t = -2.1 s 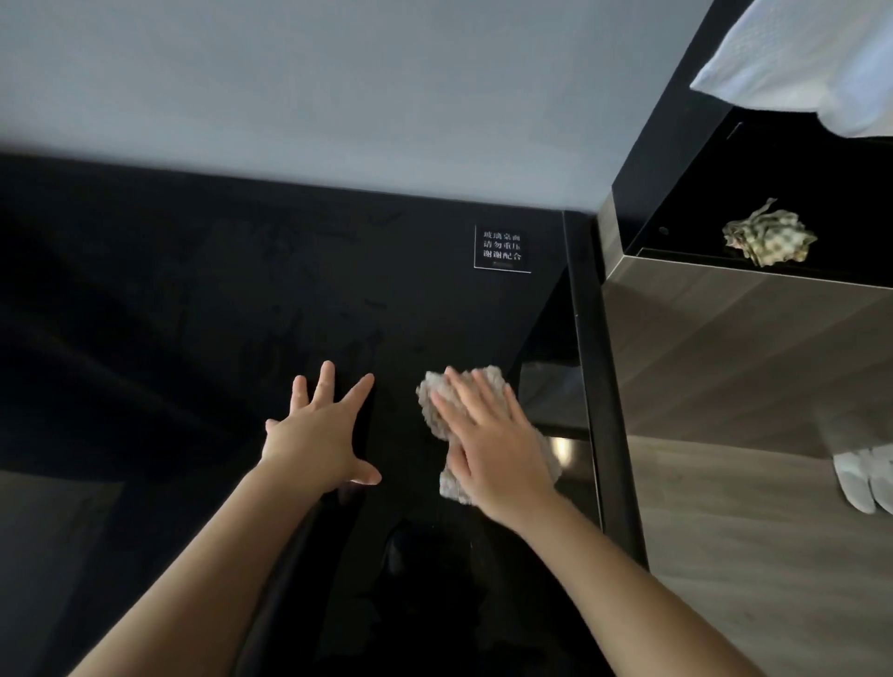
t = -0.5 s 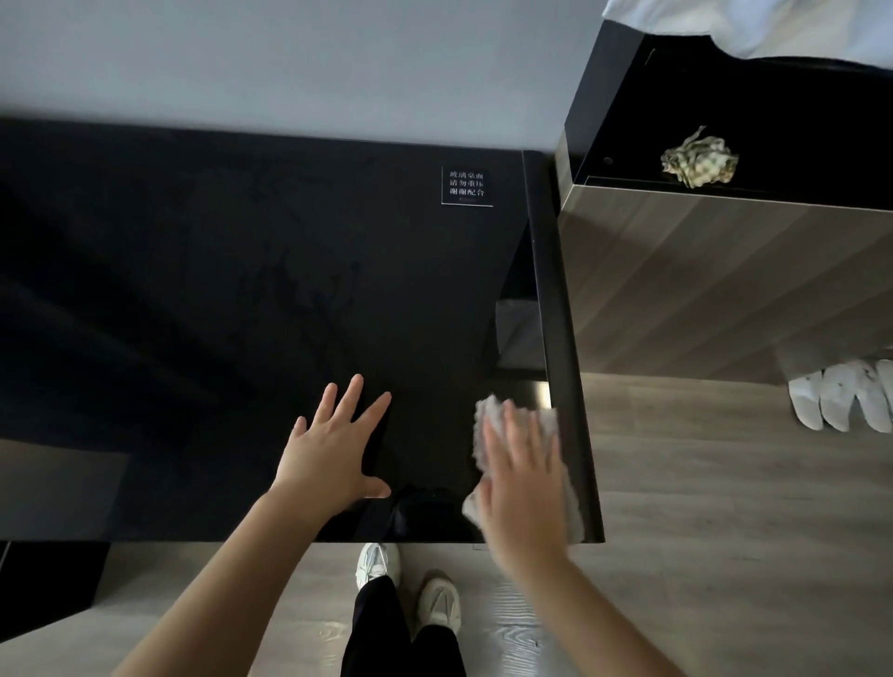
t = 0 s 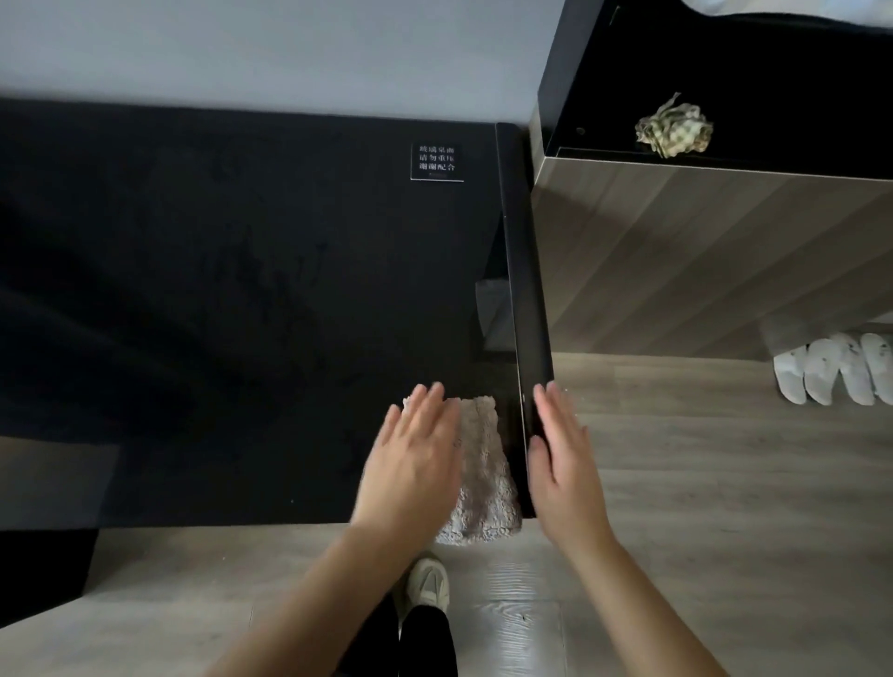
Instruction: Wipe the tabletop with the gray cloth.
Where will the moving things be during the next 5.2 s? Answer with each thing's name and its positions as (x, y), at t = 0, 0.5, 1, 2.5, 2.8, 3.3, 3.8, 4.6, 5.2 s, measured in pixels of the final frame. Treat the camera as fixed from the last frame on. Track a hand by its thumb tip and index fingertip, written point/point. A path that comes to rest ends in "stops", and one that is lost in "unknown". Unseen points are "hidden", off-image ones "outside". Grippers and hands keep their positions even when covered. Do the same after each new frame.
gray cloth: (463, 468) (450, 433) (438, 391) (272, 395) (340, 374) (318, 290) (332, 209) (260, 136) (342, 144)
left hand: (454, 442)/(453, 396) (482, 448)/(497, 398) (497, 407)/(482, 354) (314, 400)/(309, 371) (372, 380)/(376, 340) (349, 292)/(357, 264) (356, 206)/(365, 188) (289, 127)/(281, 110) (366, 143)/(369, 115)
right hand: (537, 437)/(539, 386) (523, 447)/(529, 399) (523, 438)/(525, 393) (473, 402)/(483, 361) (439, 370)/(450, 326) (406, 281)/(414, 242) (396, 193)/(407, 164) (397, 160)/(408, 142) (397, 163)/(409, 144)

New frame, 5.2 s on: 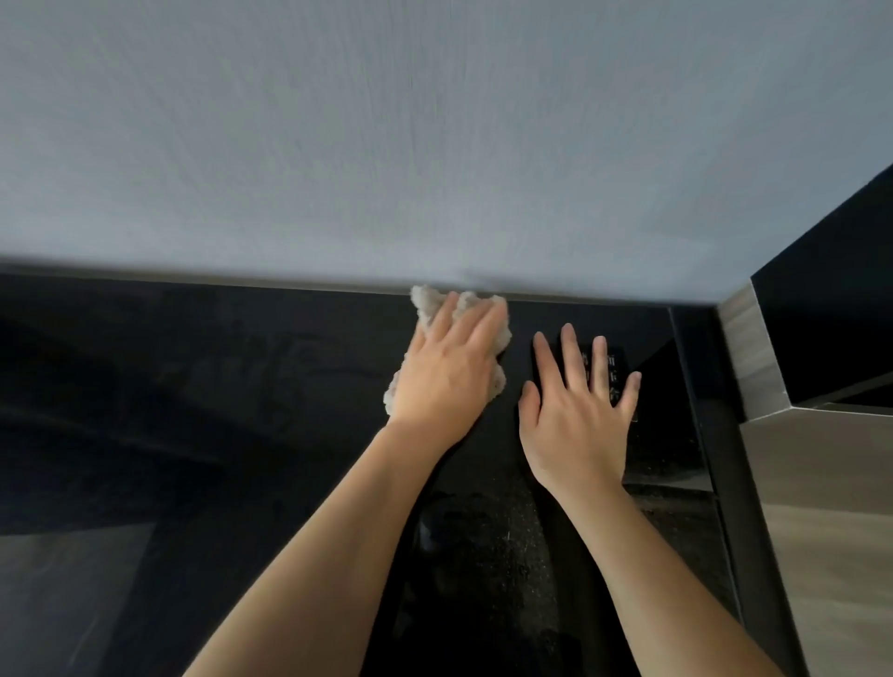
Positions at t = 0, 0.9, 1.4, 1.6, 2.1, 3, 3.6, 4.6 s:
gray cloth: (449, 349) (346, 321) (323, 308) (315, 309) (315, 311) (319, 446) (296, 558) outside
left hand: (486, 352)/(489, 305) (367, 344)/(400, 320) (370, 327)/(371, 301) (355, 329)/(365, 301) (351, 312)/(341, 298) (360, 443)/(343, 430) (340, 551)/(318, 538) outside
right hand: (533, 385)/(543, 341) (456, 368)/(473, 328) (450, 363)/(473, 322) (449, 364)/(471, 326) (449, 364)/(472, 325) (447, 480)/(462, 422) (453, 613)/(471, 533) outside

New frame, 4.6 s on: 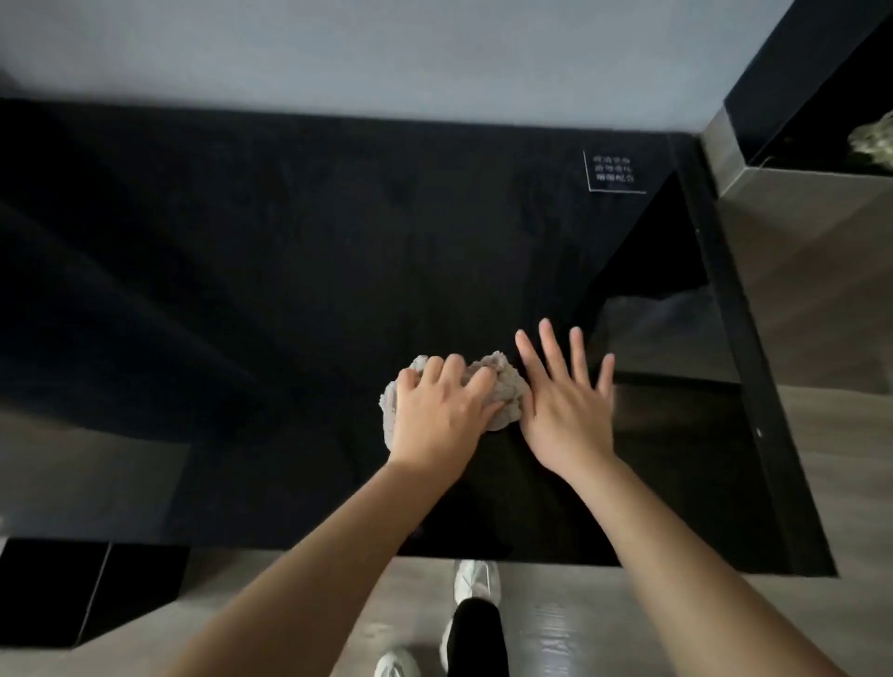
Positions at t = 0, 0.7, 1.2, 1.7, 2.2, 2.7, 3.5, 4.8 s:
gray cloth: (451, 395) (433, 446) (457, 489) (453, 412) (367, 428) (363, 281) (379, 172) (339, 119)
left hand: (490, 391)/(467, 383) (474, 442)/(453, 428) (491, 493)/(477, 478) (490, 405)/(472, 389) (401, 423)/(386, 406) (393, 274)/(379, 268) (405, 167)/(394, 161) (356, 129)/(347, 114)
right hand: (515, 380)/(521, 334) (517, 446)/(527, 396) (550, 481)/(556, 431) (553, 440)/(555, 393) (483, 437)/(479, 389) (437, 298)/(439, 264) (440, 189)/(448, 167) (391, 147)/(400, 127)

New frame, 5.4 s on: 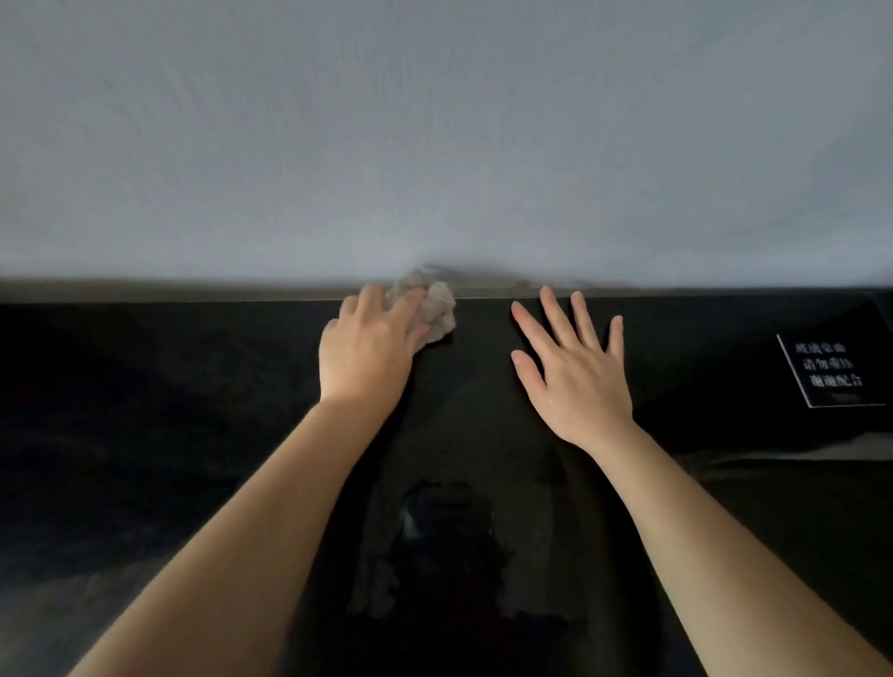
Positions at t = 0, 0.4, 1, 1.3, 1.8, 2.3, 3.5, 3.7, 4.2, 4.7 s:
gray cloth: (405, 314) (434, 355) (421, 346) (426, 415) (428, 422) (423, 462) (433, 598) (417, 550) (521, 422) (636, 395)
left hand: (418, 322)/(408, 298) (443, 361)/(439, 336) (432, 359)/(427, 333) (435, 423)/(437, 393) (439, 434)/(438, 398) (437, 476)/(435, 434) (449, 623)/(395, 514) (436, 565)/(381, 481) (413, 530)/(385, 456) (412, 530)/(387, 459)
right hand: (519, 350)/(520, 307) (520, 354)/(524, 311) (521, 422)/(533, 371) (524, 444)/(535, 392) (523, 460)/(534, 406) (554, 516)/(555, 451) (465, 622)/(466, 547) (479, 559)/(437, 517) (529, 453)/(500, 420) (640, 416)/(609, 376)

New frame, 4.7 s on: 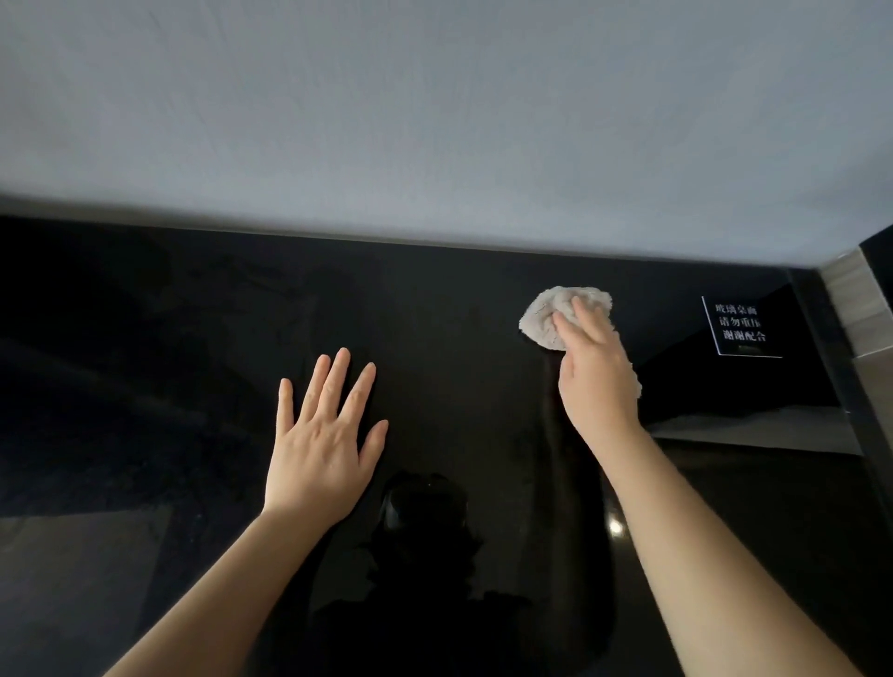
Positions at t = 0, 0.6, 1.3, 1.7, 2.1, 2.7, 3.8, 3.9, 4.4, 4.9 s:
gray cloth: (576, 335) (505, 464) (535, 524) (545, 511) (494, 474) (438, 524) (413, 654) (413, 620) (589, 499) outside
left hand: (379, 422)/(362, 369) (379, 424)/(360, 369) (433, 535)/(437, 469) (577, 549)/(561, 493) (531, 485)/(526, 431) (480, 559)/(473, 499) (423, 676)/(451, 644) (430, 634)/(451, 596) (614, 523)/(629, 488) outside
right hand: (578, 352)/(556, 319) (499, 483)/(477, 448) (520, 562)/(494, 509) (623, 529)/(608, 484) (618, 531)/(607, 483) (587, 585)/(593, 518) outside/(600, 655) outside/(604, 659) (694, 652)/(708, 579) outside/(714, 615)

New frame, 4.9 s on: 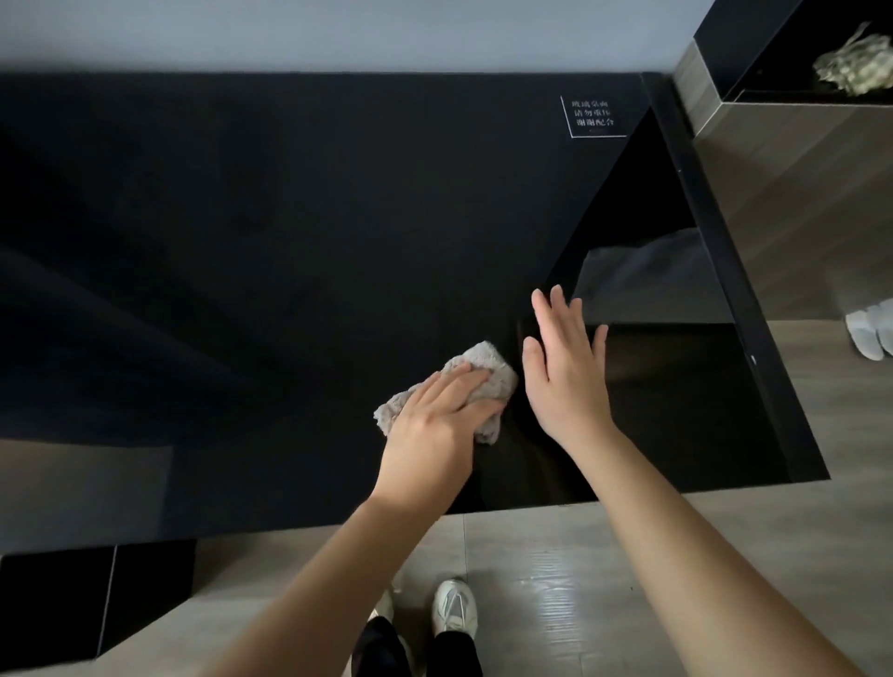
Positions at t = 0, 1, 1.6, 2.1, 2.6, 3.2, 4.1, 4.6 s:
gray cloth: (451, 396) (289, 409) (284, 362) (282, 302) (292, 261) (256, 201) (267, 112) (267, 86)
left hand: (467, 414)/(493, 403) (282, 439)/(321, 403) (306, 386)/(329, 361) (301, 309)/(323, 289) (302, 280)/(324, 250) (260, 215)/(285, 191) (263, 127)/(295, 105) (261, 98)/(293, 78)
right hand: (535, 335)/(539, 291) (380, 386)/(379, 338) (376, 359)/(379, 314) (374, 355)/(379, 316) (373, 355)/(375, 314) (357, 264)/(359, 227) (333, 140)/(346, 115) (333, 138)/(350, 115)

